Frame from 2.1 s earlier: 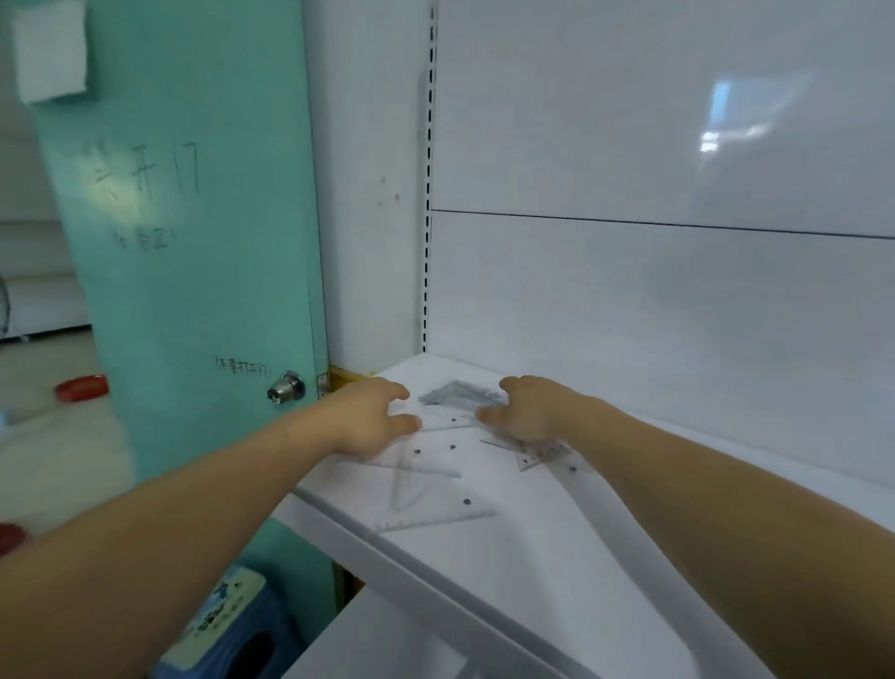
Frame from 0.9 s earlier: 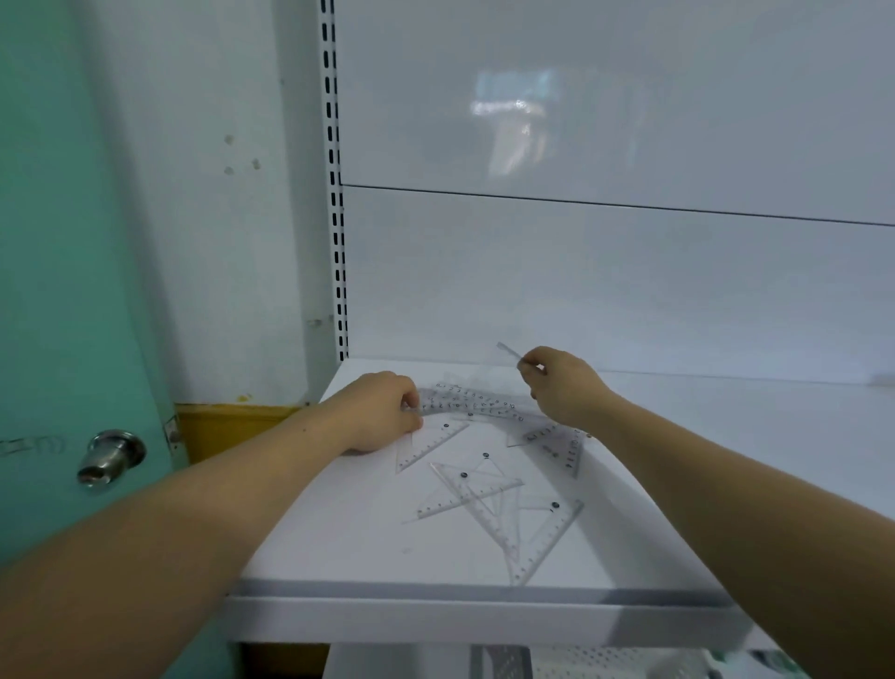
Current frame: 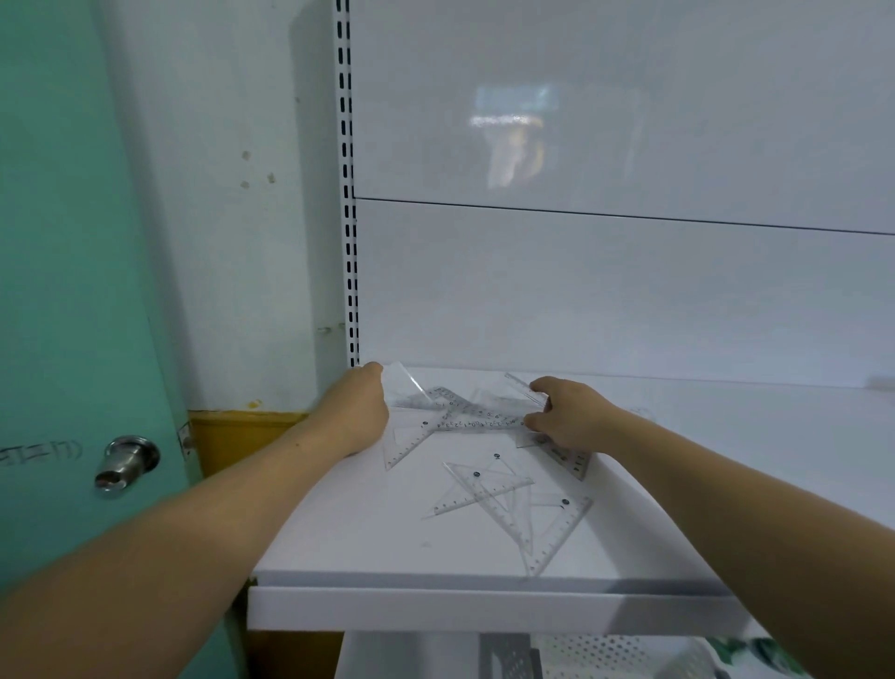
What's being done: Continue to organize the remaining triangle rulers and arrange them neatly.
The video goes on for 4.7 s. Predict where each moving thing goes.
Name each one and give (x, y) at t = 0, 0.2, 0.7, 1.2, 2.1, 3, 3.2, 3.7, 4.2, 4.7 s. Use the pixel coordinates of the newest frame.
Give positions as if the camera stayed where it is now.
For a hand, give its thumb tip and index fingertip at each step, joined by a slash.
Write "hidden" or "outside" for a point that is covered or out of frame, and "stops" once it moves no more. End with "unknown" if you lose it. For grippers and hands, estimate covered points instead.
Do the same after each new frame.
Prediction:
clear triangle ruler with faint markings: (501, 393) (504, 383) (644, 388) outside outside outside outside outside hidden hidden
clear triangle ruler with faint markings: (407, 389) (397, 377) (531, 388) outside outside outside outside outside hidden hidden
left hand: (367, 396)/(376, 380) (378, 382)/(375, 372) (517, 395)/(509, 352) outside outside outside outside outside outside/(842, 487) (565, 518)/(494, 479)
right hand: (525, 412)/(532, 379) (528, 400)/(535, 367) (662, 408)/(680, 383) outside outside outside outside outside outside (644, 457)/(613, 416)

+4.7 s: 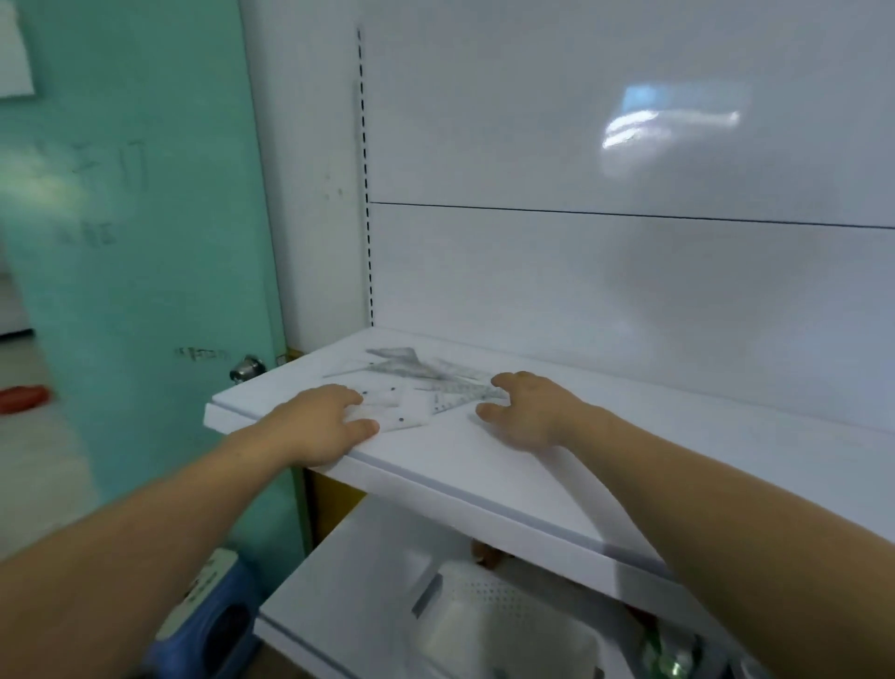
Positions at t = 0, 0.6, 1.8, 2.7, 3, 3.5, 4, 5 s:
clear long triangle ruler with black numbers: hidden (401, 364) (404, 336) outside outside outside outside outside
clear triangle ruler with black numbers: hidden (436, 370) (491, 347) hidden hidden outside outside outside
left hand: (379, 420)/(362, 392) (388, 368)/(389, 357) (392, 344)/(396, 306) outside outside outside outside outside
right hand: (475, 404)/(493, 379) (433, 378)/(451, 360) (487, 369)/(510, 315) unknown

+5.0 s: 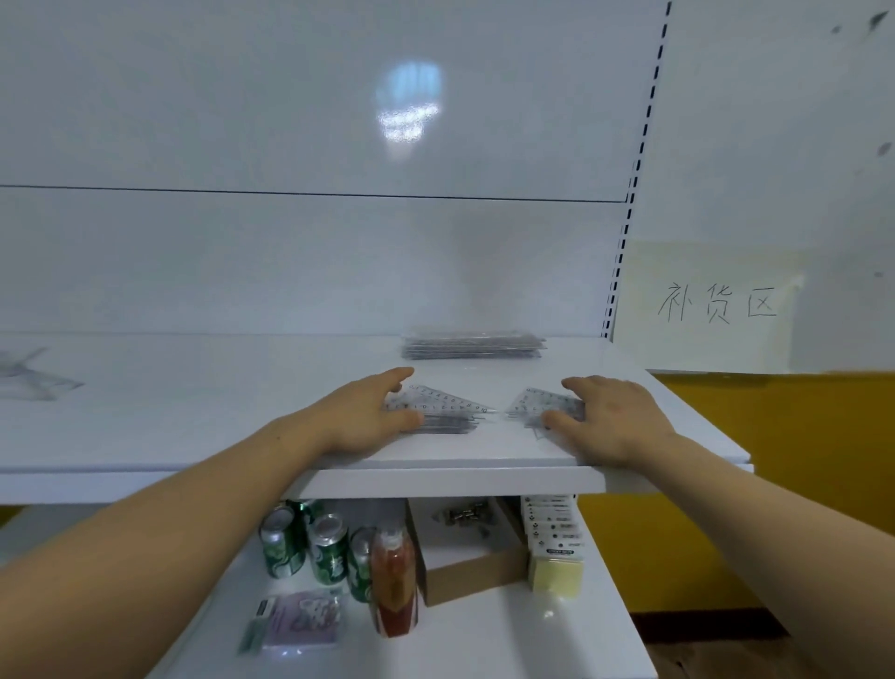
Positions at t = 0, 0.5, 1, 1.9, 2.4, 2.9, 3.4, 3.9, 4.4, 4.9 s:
clear long triangle ruler with black numbers: hidden hidden hidden outside outside outside outside (10, 348) (224, 431) (386, 364)
clear triangle ruler with black dot: hidden hidden hidden outside outside outside (12, 332) (83, 345) (319, 463) (506, 404)
left hand: (425, 412)/(414, 364) (210, 420)/(210, 378) outside outside outside outside outside outside/(11, 303) (193, 461)/(227, 376) (373, 384)/(373, 334)
right hand: (543, 406)/(561, 374) (308, 371)/(345, 340) outside/(30, 354) outside outside/(1, 312) outside/(12, 300) (5, 346)/(40, 311) (66, 363)/(118, 326) (303, 502)/(370, 441) (512, 424)/(549, 388)

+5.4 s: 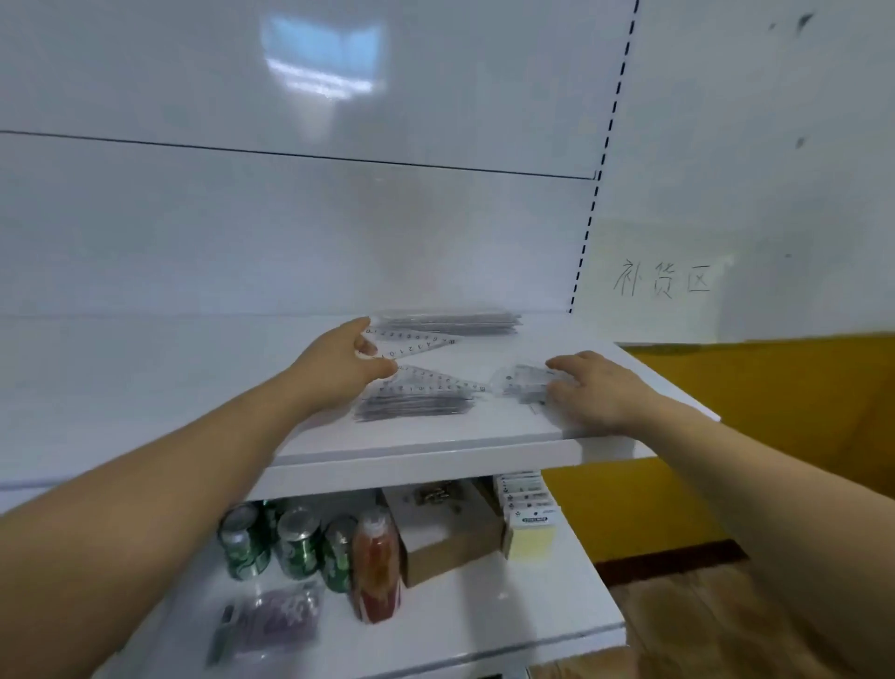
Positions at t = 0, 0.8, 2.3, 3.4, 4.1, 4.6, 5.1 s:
clear long triangle ruler with black numbers: (425, 381) (415, 381) (531, 378) hidden hidden hidden hidden
clear long triangle ruler with black numbers: (404, 343) (351, 365) (425, 371) (563, 381) hidden hidden hidden
left hand: (397, 357)/(369, 314) (349, 380)/(312, 341) (421, 383)/(397, 332) (562, 390)/(534, 347) (19, 429)/outside outside outside
right hand: (549, 376)/(545, 355) (427, 398)/(440, 378) (559, 378)/(550, 359) (605, 399)/(618, 382) (151, 365)/(202, 336) outside outside

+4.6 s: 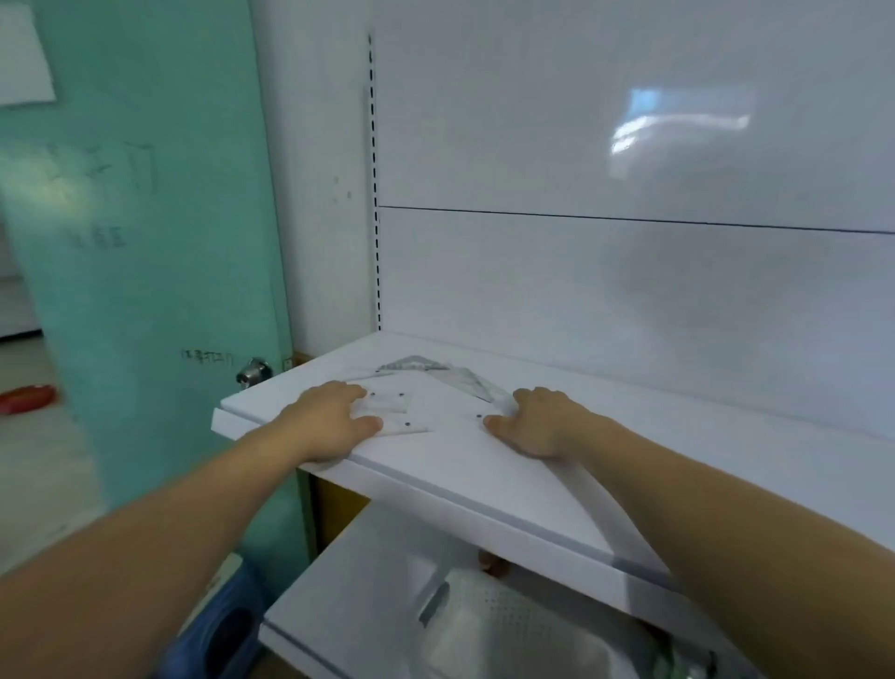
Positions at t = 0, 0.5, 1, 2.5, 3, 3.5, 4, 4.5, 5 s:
clear numbered triangle ruler with dot: (414, 364) (414, 364) (414, 369) (422, 341) (566, 388) outside outside outside outside
clear triangle ruler with black dot: hidden (437, 372) (448, 377) (457, 344) (603, 427) outside outside outside outside
left hand: (382, 418)/(364, 386) (400, 371)/(398, 361) (385, 364)/(402, 342) (399, 346)/(407, 311) (533, 393)/(554, 346) outside outside outside outside
right hand: (483, 414)/(514, 404) (431, 381)/(442, 354) (446, 386)/(469, 371) (446, 370)/(466, 353) (578, 436)/(631, 427) outside outside outside outside

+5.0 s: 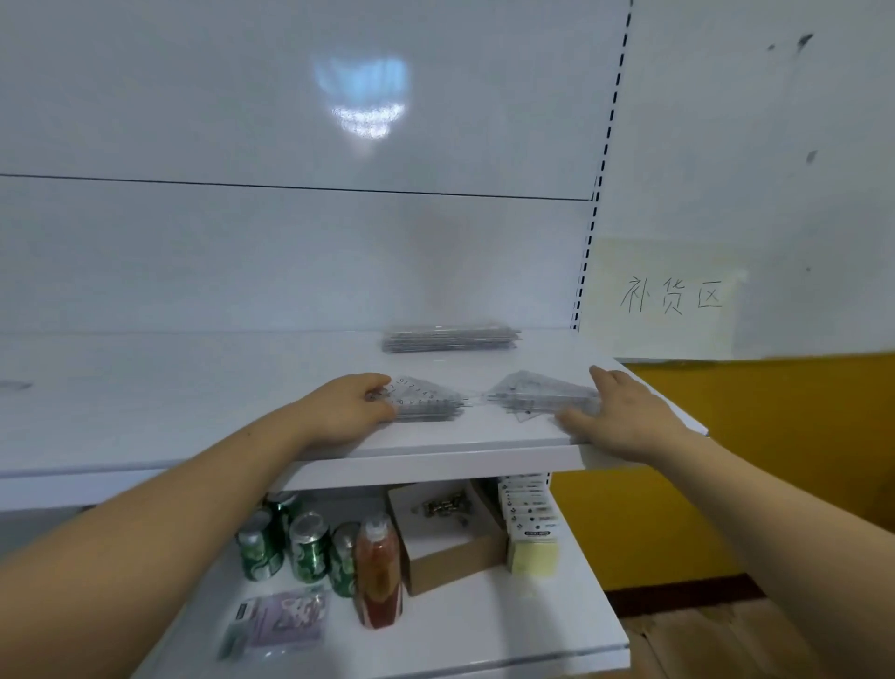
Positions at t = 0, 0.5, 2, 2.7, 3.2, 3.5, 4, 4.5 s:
small clear triangle ruler with dot: hidden hidden outside outside outside outside outside (72, 370)
clear triangle ruler with faint markings: hidden hidden hidden outside outside outside outside (72, 373)
left hand: (397, 406)/(389, 373) (397, 399)/(393, 369) outside outside outside outside outside outside
right hand: (558, 406)/(591, 362) (575, 411)/(612, 384) outside outside outside outside outside (62, 390)/(93, 344)

